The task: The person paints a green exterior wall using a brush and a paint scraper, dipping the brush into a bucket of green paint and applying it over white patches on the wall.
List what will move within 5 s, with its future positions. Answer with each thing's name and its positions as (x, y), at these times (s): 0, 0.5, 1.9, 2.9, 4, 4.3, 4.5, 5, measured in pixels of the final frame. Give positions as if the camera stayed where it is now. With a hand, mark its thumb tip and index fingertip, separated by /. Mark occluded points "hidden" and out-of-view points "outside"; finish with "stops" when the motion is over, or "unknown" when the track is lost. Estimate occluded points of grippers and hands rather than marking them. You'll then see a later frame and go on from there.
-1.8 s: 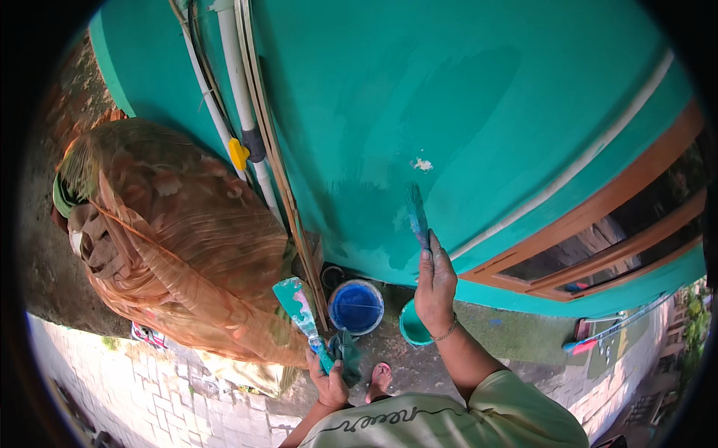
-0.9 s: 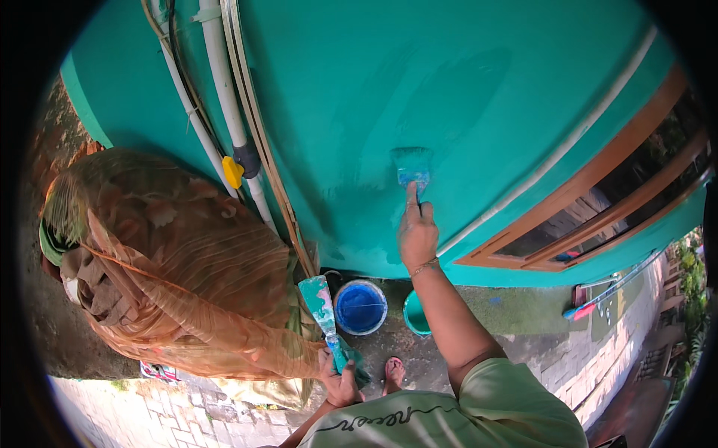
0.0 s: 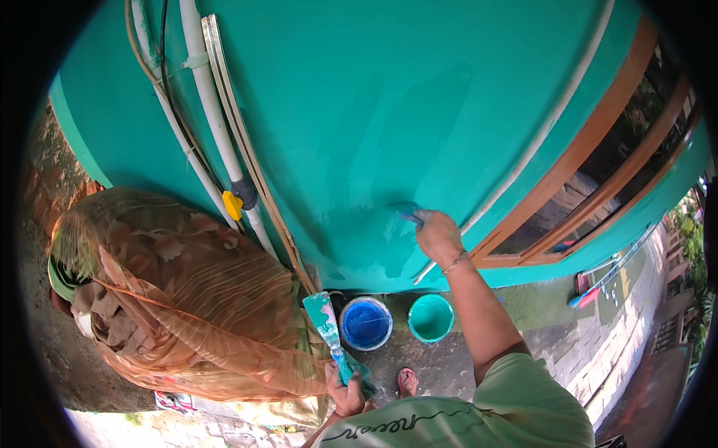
blue-handled paintbrush: (411, 216) (422, 213) (396, 116) (391, 227) (351, 185) (361, 220) (434, 117) (411, 271)
right hand: (425, 226)/(418, 214) (424, 239)/(425, 219) (411, 169)/(408, 131) (401, 242)/(401, 231) (365, 221)/(362, 198) (373, 231)/(371, 222) (434, 155)/(437, 134) (419, 278)/(415, 270)

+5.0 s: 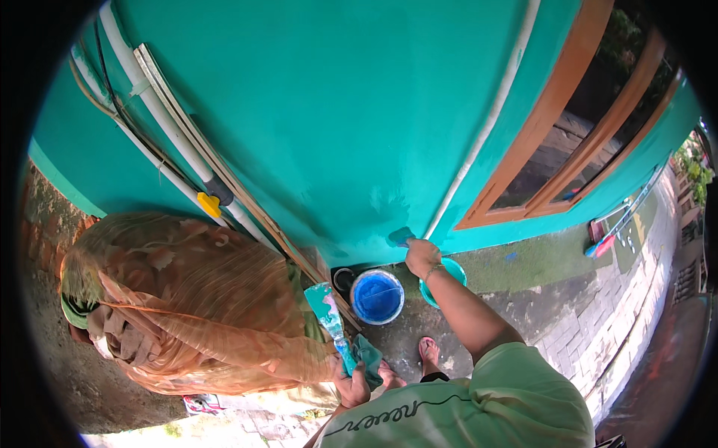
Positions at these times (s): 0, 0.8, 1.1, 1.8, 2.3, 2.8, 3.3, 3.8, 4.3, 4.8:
blue-handled paintbrush: (404, 239) (397, 189) (385, 216) (396, 247) (423, 303) (465, 282) (449, 291) (440, 276) (444, 280) (455, 288)
paint-stained scraper: (331, 321) (335, 324) (346, 316) (331, 319) (313, 302) (343, 325) (361, 344) (356, 356) (353, 357) (351, 347)
green cloth rag: (368, 360) (372, 358) (382, 352) (373, 355) (379, 347) (409, 333) (405, 340) (394, 343) stops
left hand: (361, 363)/(360, 354) (368, 366)/(364, 360) (376, 359)/(372, 358) (362, 361)/(360, 353) (350, 342)/(350, 341) (383, 350)/(384, 349) (396, 361)/(395, 363) (386, 368)/(386, 371) stops
right hand: (413, 245)/(409, 237) (406, 209)/(401, 202) (391, 222)/(390, 217) (402, 259)/(405, 248) (439, 319)/(444, 315) (475, 289)/(477, 290) (454, 293)/(454, 290) (445, 282)/(445, 279) (452, 287)/(451, 280) (469, 297)/(464, 290)

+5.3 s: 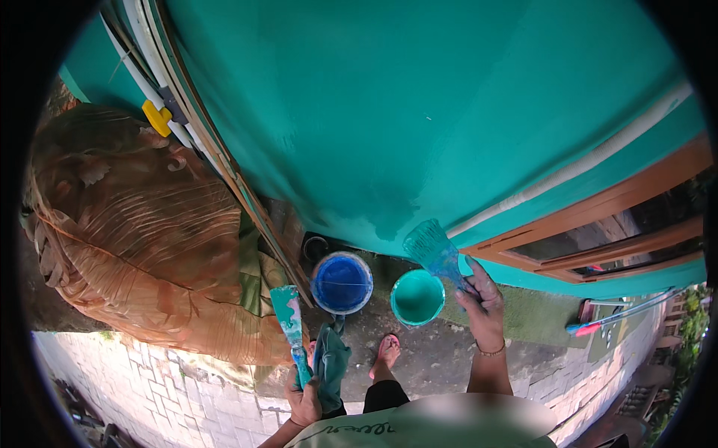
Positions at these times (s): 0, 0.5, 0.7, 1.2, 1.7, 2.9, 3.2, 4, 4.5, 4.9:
blue-handled paintbrush: (442, 260) (450, 152) (505, 116) (531, 99) (445, 199) hidden (419, 30) (421, 339) (626, 269) (665, 302)
paint-stained scraper: (292, 330) (258, 329) (250, 328) (258, 321) (253, 318) (233, 321) (216, 313) (299, 296) (592, 287) (647, 287)
green cloth rag: (330, 364) (299, 376) (291, 378) (294, 379) (296, 382) (291, 410) (277, 407) (349, 433) outside hidden
left hand: (311, 379)/(311, 379) (282, 379)/(285, 379) (274, 378)/(279, 382) (279, 377)/(282, 375) (276, 378)/(279, 375) (265, 387)/(266, 385) (252, 380)/(256, 378) (346, 378)/(359, 363) (502, 398)/(490, 399) unknown
right hand: (457, 295)/(464, 267) (470, 193)/(477, 164) (509, 192)/(519, 160) (552, 164)/(560, 133) (445, 236)/(457, 217) unknown

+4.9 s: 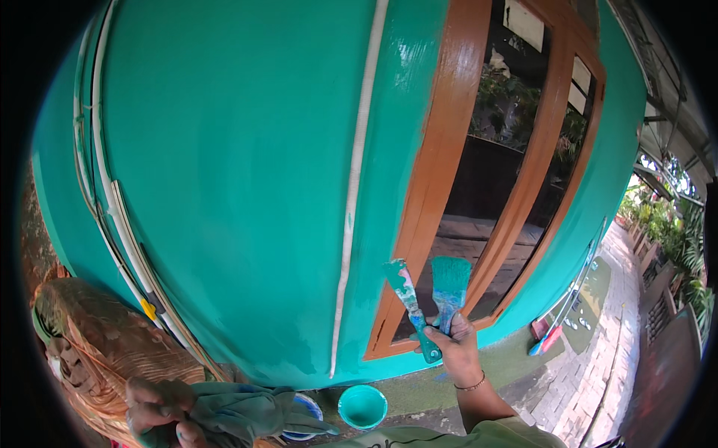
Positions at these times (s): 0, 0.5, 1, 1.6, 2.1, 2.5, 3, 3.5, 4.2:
blue-handled paintbrush: (449, 298) (466, 298) (462, 297) (431, 304) (324, 303) (361, 279) (433, 175) (430, 104) (421, 176)
paint-stained scraper: (411, 306) (426, 308) (422, 306) (393, 312) (284, 310) (264, 321) (217, 323) (201, 326) (202, 327)
green cloth rag: (247, 412) (214, 402) (218, 400) (289, 393) (327, 399) (340, 392) (302, 399) (290, 399) (298, 403)
left hand: (182, 418)/(171, 408) outside outside (245, 372)/(244, 377) (317, 363)/(313, 354) (309, 358)/(305, 351) (265, 365)/(259, 359) (249, 365)/(244, 362) (248, 368)/(241, 362)
right hand: (428, 330)/(431, 320) (445, 330)/(447, 319) (442, 329)/(442, 319) (411, 336)/(413, 325) (310, 339)/(311, 325) (351, 299)/(350, 284) (453, 201)/(451, 181) (443, 132)/(443, 109) (431, 210)/(430, 185)

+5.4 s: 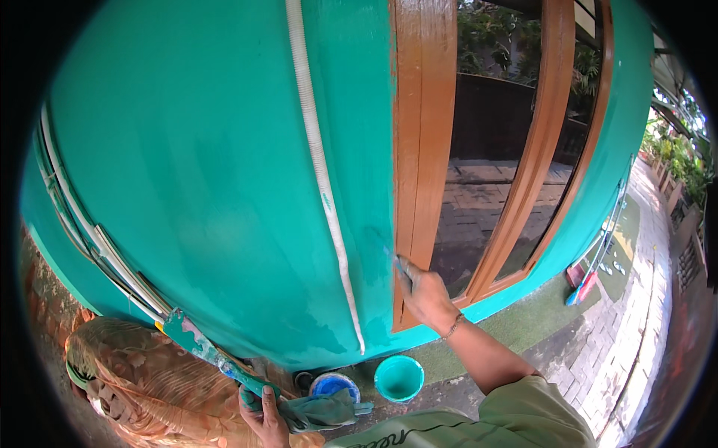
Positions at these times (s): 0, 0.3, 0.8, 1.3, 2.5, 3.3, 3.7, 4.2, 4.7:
blue-handled paintbrush: (392, 255) (391, 259) (389, 224) (384, 259) (380, 301) (420, 243) (318, 318) (143, 278) (59, 128)
paint-stained scraper: (212, 354) (216, 352) (214, 359) (215, 357) (211, 370) (219, 375) (203, 401) (191, 391) (178, 388)
green cloth rag: (317, 411) (314, 411) (311, 413) (314, 409) (305, 412) (297, 410) (267, 439) hidden hidden
left hand: (265, 387)/(259, 382) (269, 385)/(264, 382) (265, 388)/(260, 385) (266, 386)/(260, 383) (259, 392)/(256, 390) (271, 396)/(269, 397) (246, 417)/(244, 418) (226, 424)/(224, 425) (207, 422)/(207, 417)
right hand: (405, 274)/(402, 259) (405, 267)/(400, 259) (403, 257)/(400, 231) (397, 265)/(391, 262) (394, 317)/(392, 308) (430, 281)/(430, 257) (353, 324)/(341, 310) (157, 303)/(145, 282) (65, 143)/(64, 123)

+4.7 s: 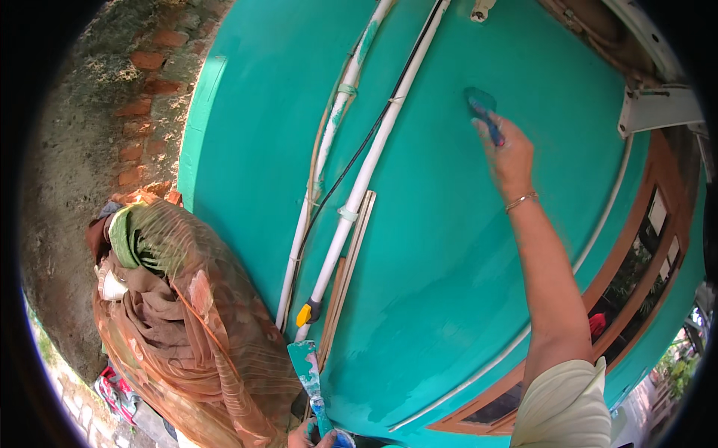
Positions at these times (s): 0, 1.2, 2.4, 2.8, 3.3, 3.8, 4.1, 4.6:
blue-handled paintbrush: (484, 113) (501, 70) (499, 144) (480, 183) (562, 152) (534, 245) (609, 142) (488, 327)
paint-stained scraper: (311, 385) (307, 365) (295, 355) (289, 361) (300, 347) (297, 349) (307, 340) (296, 359)
left hand: (335, 434)/(334, 429) (323, 421)/(324, 415) (318, 416)/(316, 403) (315, 417)/(314, 412) (339, 411)/(335, 405) (356, 403)/(347, 396) (360, 398)/(353, 391) (349, 400)/(342, 395)
right hand: (478, 132)/(491, 121) (501, 82)/(504, 81) (513, 150)/(513, 151) (481, 206)/(483, 195) (565, 164)/(564, 159) (538, 242)/(542, 238) (608, 151)/(608, 141) (491, 324)/(497, 320)

